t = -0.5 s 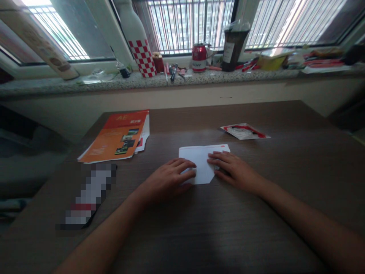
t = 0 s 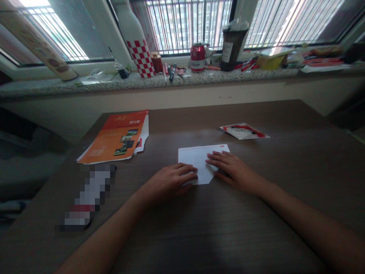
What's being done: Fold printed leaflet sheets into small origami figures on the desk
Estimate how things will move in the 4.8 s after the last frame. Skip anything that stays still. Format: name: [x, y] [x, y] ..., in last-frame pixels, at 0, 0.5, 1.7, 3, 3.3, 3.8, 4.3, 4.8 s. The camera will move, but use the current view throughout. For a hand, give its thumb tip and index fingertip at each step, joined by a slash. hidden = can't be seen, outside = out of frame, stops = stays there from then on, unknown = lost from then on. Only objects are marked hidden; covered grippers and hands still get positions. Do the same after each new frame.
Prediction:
left hand: [191, 185]/[198, 179] [191, 183]/[198, 179] [193, 173]/[199, 163] [195, 189]/[205, 174] [197, 190]/[206, 173] [198, 188]/[206, 170] [199, 188]/[207, 171] [202, 190]/[209, 171]
right hand: [216, 174]/[205, 163] [211, 187]/[205, 173] [214, 189]/[204, 178] [217, 180]/[207, 168] [216, 179]/[206, 167] [215, 179]/[206, 166] [215, 175]/[206, 162] [215, 174]/[204, 166]

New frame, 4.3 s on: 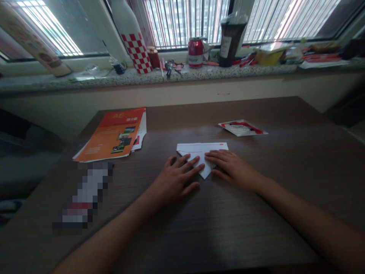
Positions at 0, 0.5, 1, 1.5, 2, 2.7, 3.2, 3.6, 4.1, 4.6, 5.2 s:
left hand: [198, 185]/[206, 168] [201, 186]/[208, 168] [202, 188]/[207, 169] [202, 188]/[205, 167] [202, 188]/[206, 167] [202, 187]/[207, 169] [204, 184]/[206, 164] [201, 185]/[204, 168] [196, 193]/[206, 176] [195, 200]/[206, 181] [196, 202]/[207, 181]

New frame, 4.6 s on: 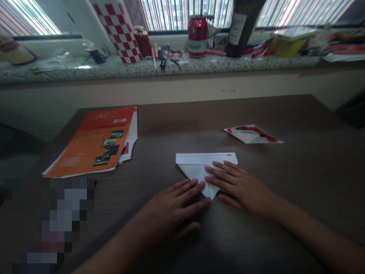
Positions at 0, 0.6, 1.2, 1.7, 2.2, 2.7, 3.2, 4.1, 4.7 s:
left hand: [197, 226]/[210, 202] [199, 229]/[211, 201] [201, 228]/[212, 204] [206, 226]/[214, 202] [200, 216]/[212, 200] [192, 209]/[205, 193] [189, 203]/[199, 184] [188, 202]/[198, 186] [203, 217]/[212, 194]
right hand: [220, 196]/[205, 180] [219, 194]/[206, 179] [218, 195]/[204, 179] [214, 192]/[204, 180] [212, 196]/[204, 181] [212, 197]/[204, 180] [212, 197]/[204, 180] [215, 189]/[205, 181] [215, 188]/[206, 179]

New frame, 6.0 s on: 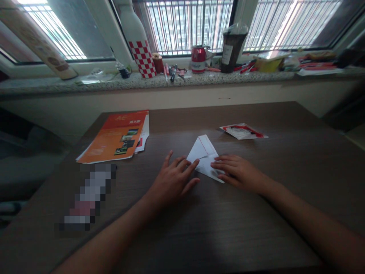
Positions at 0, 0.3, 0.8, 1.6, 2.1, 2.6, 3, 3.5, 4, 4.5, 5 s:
white leaflet sheet with red-orange border: [206, 160] [204, 167] [199, 172] [202, 174] [202, 173] [202, 172] [202, 172] [204, 170] stops
left hand: [198, 179]/[200, 162] [197, 177]/[198, 162] [199, 181]/[199, 165] [200, 190]/[204, 173] [198, 188]/[202, 175] [192, 187]/[196, 179] [187, 177]/[187, 178] [187, 177]/[201, 171] [194, 180]/[202, 172] stops
right hand: [220, 177]/[211, 168] [218, 188]/[204, 180] [218, 177]/[206, 167] [215, 185]/[204, 174] [215, 183]/[205, 176] [216, 181]/[207, 176] [216, 175]/[210, 173] [213, 170]/[210, 167] [216, 175]/[209, 169] stops

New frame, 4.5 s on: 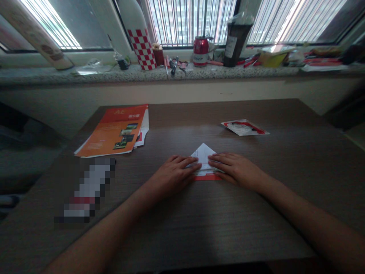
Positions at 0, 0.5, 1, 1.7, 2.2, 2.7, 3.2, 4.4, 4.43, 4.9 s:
left hand: [194, 176]/[202, 167] [194, 175]/[203, 165] [199, 186]/[209, 172] [206, 190]/[210, 172] [206, 189]/[207, 167] [207, 190]/[210, 168] [209, 189]/[211, 170] [209, 188]/[212, 169] [209, 188]/[212, 169] [208, 186]/[211, 168]
right hand: [217, 174]/[208, 165] [217, 173]/[208, 165] [217, 171]/[208, 158] [219, 175]/[209, 166] [218, 177]/[207, 165] [220, 177]/[208, 164] [219, 163]/[213, 161] [212, 139]/[213, 141] [212, 139]/[213, 140] [214, 153]/[214, 153]

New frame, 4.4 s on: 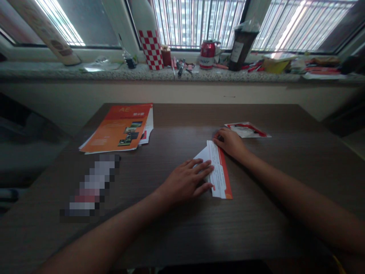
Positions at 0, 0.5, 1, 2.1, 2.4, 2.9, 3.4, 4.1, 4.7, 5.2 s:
white leaflet sheet with red-orange border: [213, 168] [213, 167] [213, 167] [213, 167] [212, 167] [210, 168] [210, 168] [209, 166] [207, 162] [206, 162]
left hand: [213, 187]/[215, 169] [211, 185]/[214, 168] [211, 184]/[213, 167] [209, 184]/[213, 167] [209, 184]/[213, 168] [212, 184]/[213, 168] [209, 183]/[214, 167] [198, 176]/[211, 165] [201, 177]/[203, 164] [199, 177]/[203, 164]
right hand: [215, 139]/[215, 141] [217, 153]/[217, 153] [218, 164]/[220, 165] [224, 197]/[224, 198] [224, 195]/[218, 182] [224, 196]/[212, 184] [225, 198]/[213, 185] [223, 169]/[214, 161] [223, 171]/[215, 163] [221, 172]/[215, 165]

